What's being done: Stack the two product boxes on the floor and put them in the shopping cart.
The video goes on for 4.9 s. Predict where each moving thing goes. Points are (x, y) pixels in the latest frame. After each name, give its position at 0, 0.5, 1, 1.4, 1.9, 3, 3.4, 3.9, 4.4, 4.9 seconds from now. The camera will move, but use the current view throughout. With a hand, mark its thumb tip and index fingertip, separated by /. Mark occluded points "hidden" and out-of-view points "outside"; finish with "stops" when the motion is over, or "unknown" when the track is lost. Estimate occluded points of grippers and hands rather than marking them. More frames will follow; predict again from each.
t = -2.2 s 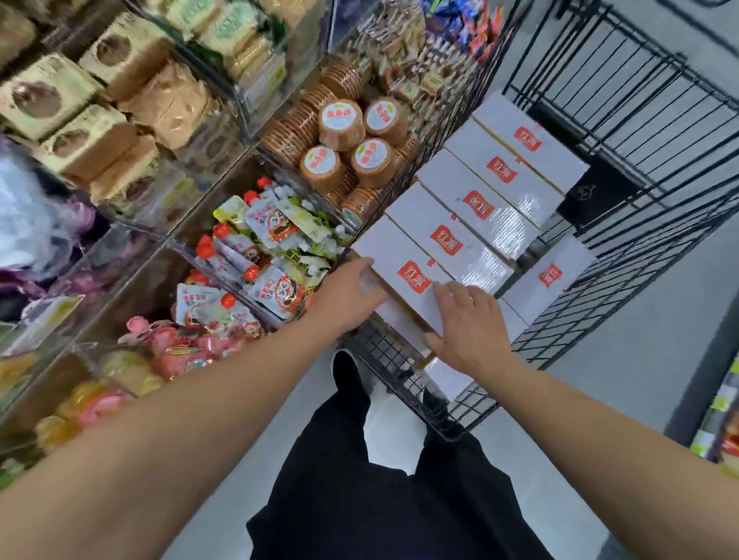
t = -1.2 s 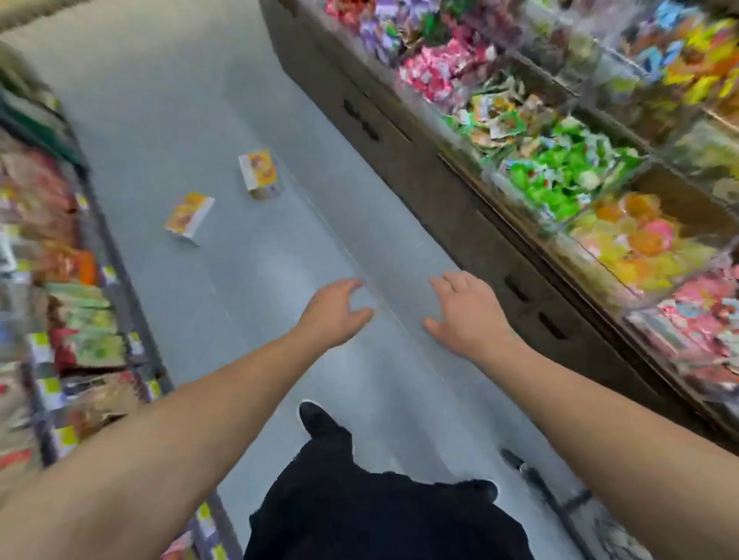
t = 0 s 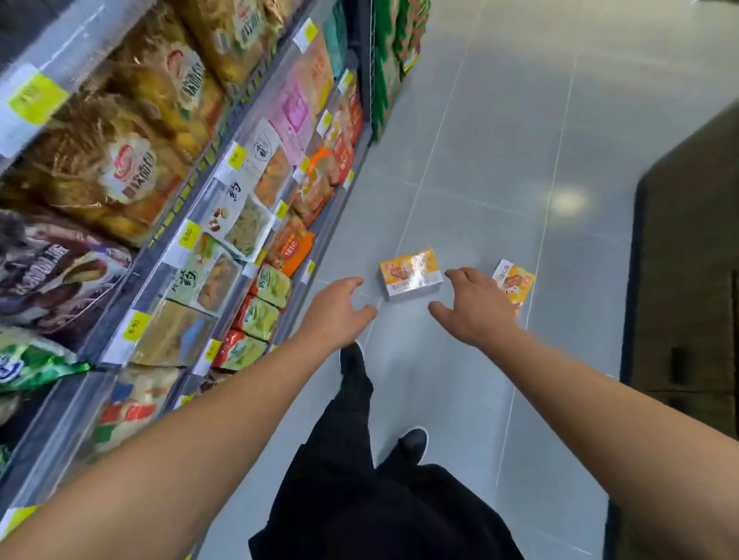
yellow and white snack box: (411, 274) (411, 274) (408, 272) (410, 269) (448, 223) (485, 356) outside outside outside hidden
left hand: (373, 305)/(359, 275) (380, 235)/(372, 224) (384, 261)/(378, 252) (395, 263)/(393, 260) (422, 221)/(413, 203) (459, 330)/(517, 316) outside outside outside unknown
right hand: (434, 301)/(451, 269) (422, 247)/(436, 236) (416, 264)/(431, 256) (418, 257)/(435, 254) (463, 214)/(486, 200) (464, 377)/(534, 377) outside outside unknown

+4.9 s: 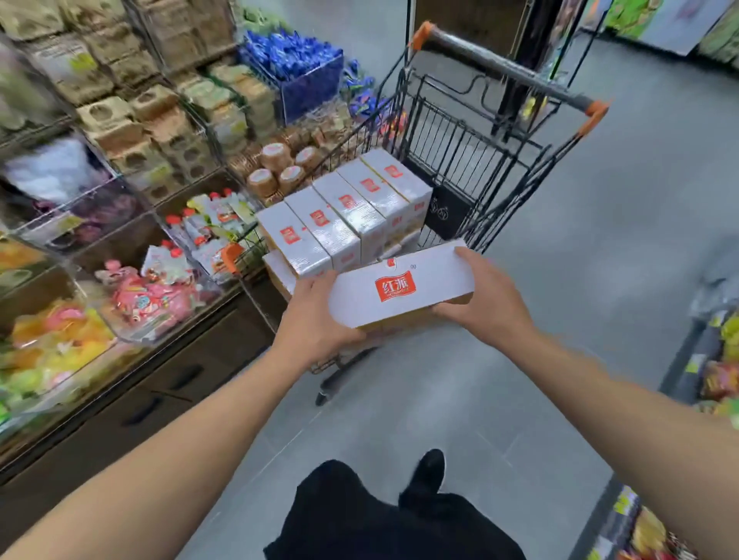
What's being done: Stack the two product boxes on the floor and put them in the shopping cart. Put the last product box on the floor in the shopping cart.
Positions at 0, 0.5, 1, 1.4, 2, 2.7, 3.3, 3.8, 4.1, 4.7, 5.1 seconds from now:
yellow and white snack box: (400, 293) (409, 207) (420, 218) (426, 235) hidden hidden hidden hidden hidden hidden hidden
left hand: (371, 332)/(346, 275) (391, 233)/(358, 196) (414, 241)/(379, 218) (413, 245)/(378, 237) (349, 393)/(311, 401) outside outside unknown
right hand: (430, 306)/(458, 249) (436, 203)/(445, 161) (443, 219)/(436, 185) (447, 226)/(443, 215) (360, 348)/(338, 339) outside outside outside outside outside outside

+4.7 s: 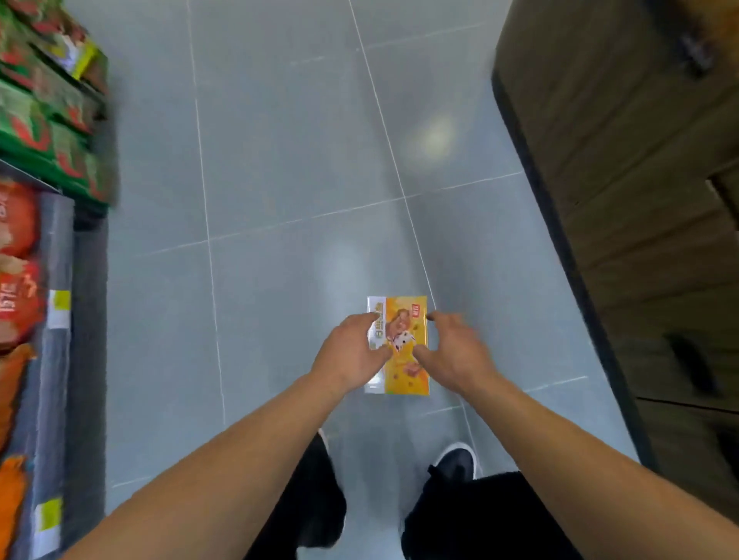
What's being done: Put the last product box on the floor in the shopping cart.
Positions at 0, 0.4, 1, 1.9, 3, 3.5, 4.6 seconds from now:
yellow and white snack box: (397, 344) (397, 346) (453, 348) hidden hidden hidden hidden
left hand: (388, 349)/(372, 315) (395, 331)/(380, 323) (427, 364)/(405, 263) unknown
right hand: (416, 346)/(430, 316) (409, 335)/(422, 330) (492, 319)/(496, 325) unknown

